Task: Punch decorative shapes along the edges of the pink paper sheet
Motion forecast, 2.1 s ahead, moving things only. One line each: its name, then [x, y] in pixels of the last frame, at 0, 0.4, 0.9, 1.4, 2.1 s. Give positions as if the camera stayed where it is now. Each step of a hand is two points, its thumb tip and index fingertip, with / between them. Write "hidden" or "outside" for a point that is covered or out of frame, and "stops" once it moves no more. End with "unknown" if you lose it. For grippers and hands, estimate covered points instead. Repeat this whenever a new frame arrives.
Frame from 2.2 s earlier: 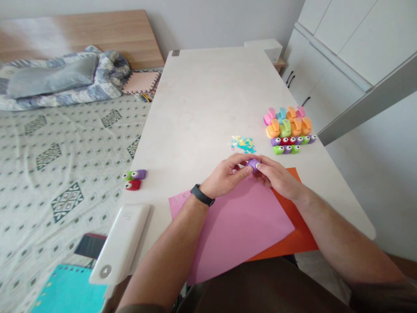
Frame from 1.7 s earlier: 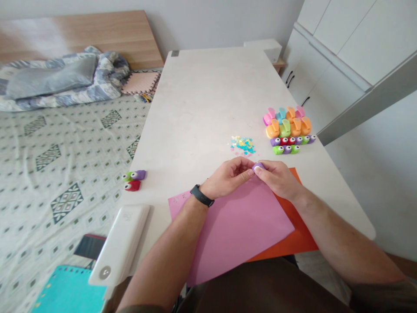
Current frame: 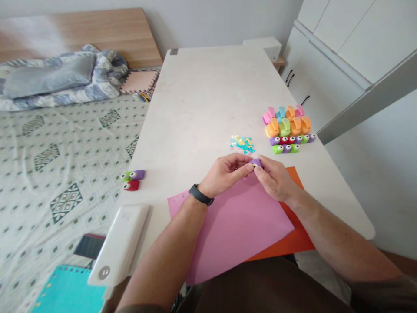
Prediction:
right hand: [254, 168]/[260, 175] [250, 169]/[260, 170] [251, 168]/[257, 162] [252, 169]/[253, 161] [250, 169]/[254, 160]

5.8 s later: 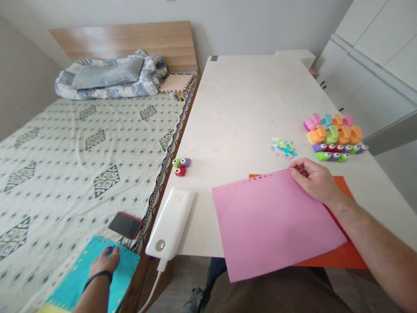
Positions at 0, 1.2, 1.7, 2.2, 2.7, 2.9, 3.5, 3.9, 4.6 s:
pink paper sheet: [270, 221] [270, 220] [271, 220] [274, 218] [276, 217] [277, 217] [277, 218] [280, 217] [285, 217]
small purple craft punch: [186, 162] [186, 162] [186, 162] [186, 162] [186, 162] [186, 162] [188, 162] [241, 151] [314, 161]
right hand: [291, 171]/[291, 168] [291, 171]/[291, 169] [294, 171]/[291, 169] [303, 166]/[300, 162] [308, 162]/[305, 159] stops

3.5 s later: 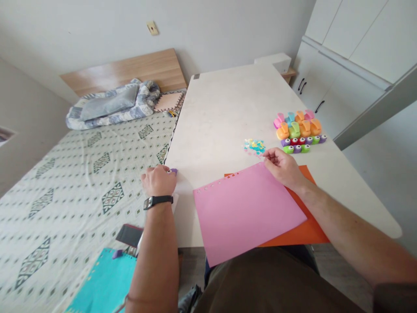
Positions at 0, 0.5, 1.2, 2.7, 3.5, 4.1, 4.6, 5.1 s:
pink paper sheet: [244, 209] [244, 208] [245, 206] [251, 203] [257, 209] [254, 212] [256, 212] [257, 215]
small purple craft punch: [173, 171] [209, 156] [268, 156] [294, 134] [260, 145] [256, 150] [257, 153] [258, 154]
left hand: [174, 171]/[168, 171] [208, 160]/[205, 155] [260, 166]/[260, 154] [238, 155]/[235, 161] [247, 159]/[246, 164] [247, 160]/[247, 164] [248, 161]/[248, 164] [250, 163]/[251, 165]

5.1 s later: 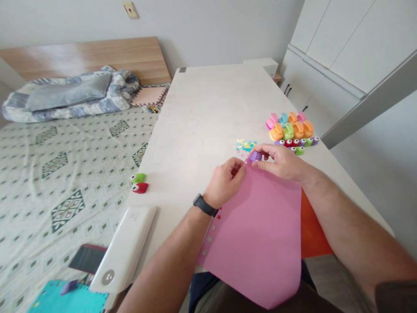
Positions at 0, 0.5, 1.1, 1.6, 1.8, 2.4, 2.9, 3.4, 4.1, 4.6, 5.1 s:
pink paper sheet: [256, 230] [257, 232] [257, 235] [256, 238] [257, 239] [255, 238] [255, 233] [256, 233] [256, 237] [266, 255] [265, 252]
small purple craft punch: [255, 156] [256, 158] [256, 160] [252, 163] [252, 163] [251, 161] [256, 150] [259, 145] [261, 141] [264, 139] [267, 140]
left hand: [247, 167]/[247, 169] [248, 167]/[247, 171] [254, 169]/[248, 169] [259, 172]/[252, 164] [259, 173]/[253, 164] [256, 174]/[250, 164] [245, 168]/[244, 171] [244, 166]/[242, 171] [244, 171]/[241, 176] [247, 186]/[240, 190] [247, 185]/[239, 189]
right hand: [254, 164]/[250, 159] [254, 165]/[251, 161] [254, 166]/[248, 162] [256, 170]/[246, 166] [256, 171]/[245, 167] [250, 169]/[244, 163] [253, 156]/[250, 151] [263, 140]/[255, 146] [266, 136]/[258, 141] [268, 135]/[260, 140] [274, 128]/[259, 145]

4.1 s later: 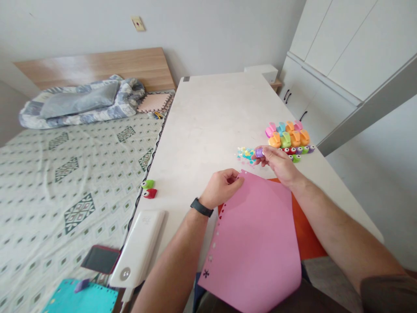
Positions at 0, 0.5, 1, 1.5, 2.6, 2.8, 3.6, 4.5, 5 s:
pink paper sheet: [254, 239] [263, 255] [261, 252] [261, 252] [261, 251] [261, 252] [260, 246] [254, 237] [256, 236]
small purple craft punch: [259, 152] [261, 151] [264, 151] [262, 153] [261, 157] [262, 156] [289, 137] [307, 159] [305, 158]
left hand: [244, 179]/[241, 184] [247, 193]/[241, 197] [247, 192]/[240, 195] [246, 192]/[240, 195] [246, 192]/[242, 196] [245, 192]/[242, 196] [245, 187]/[240, 192] [241, 180]/[237, 185] [240, 181]/[237, 186]
right hand: [263, 148]/[257, 152] [265, 148]/[258, 151] [270, 141]/[258, 155] [264, 146]/[262, 157] [259, 151]/[265, 158] [259, 150]/[266, 157] [283, 140]/[289, 134] [302, 164]/[304, 154] [263, 153]/[261, 143]

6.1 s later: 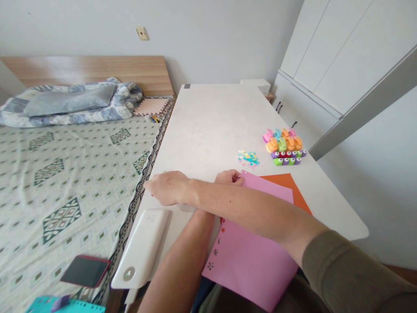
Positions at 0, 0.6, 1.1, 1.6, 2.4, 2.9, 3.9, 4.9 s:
pink paper sheet: [254, 243] [255, 234] [258, 233] [260, 230] stops
small red craft punch: [190, 178] [240, 157] [253, 160] [253, 161] stops
right hand: [159, 191]/[154, 194] [244, 160]/[242, 154] [257, 162]/[257, 158] stops

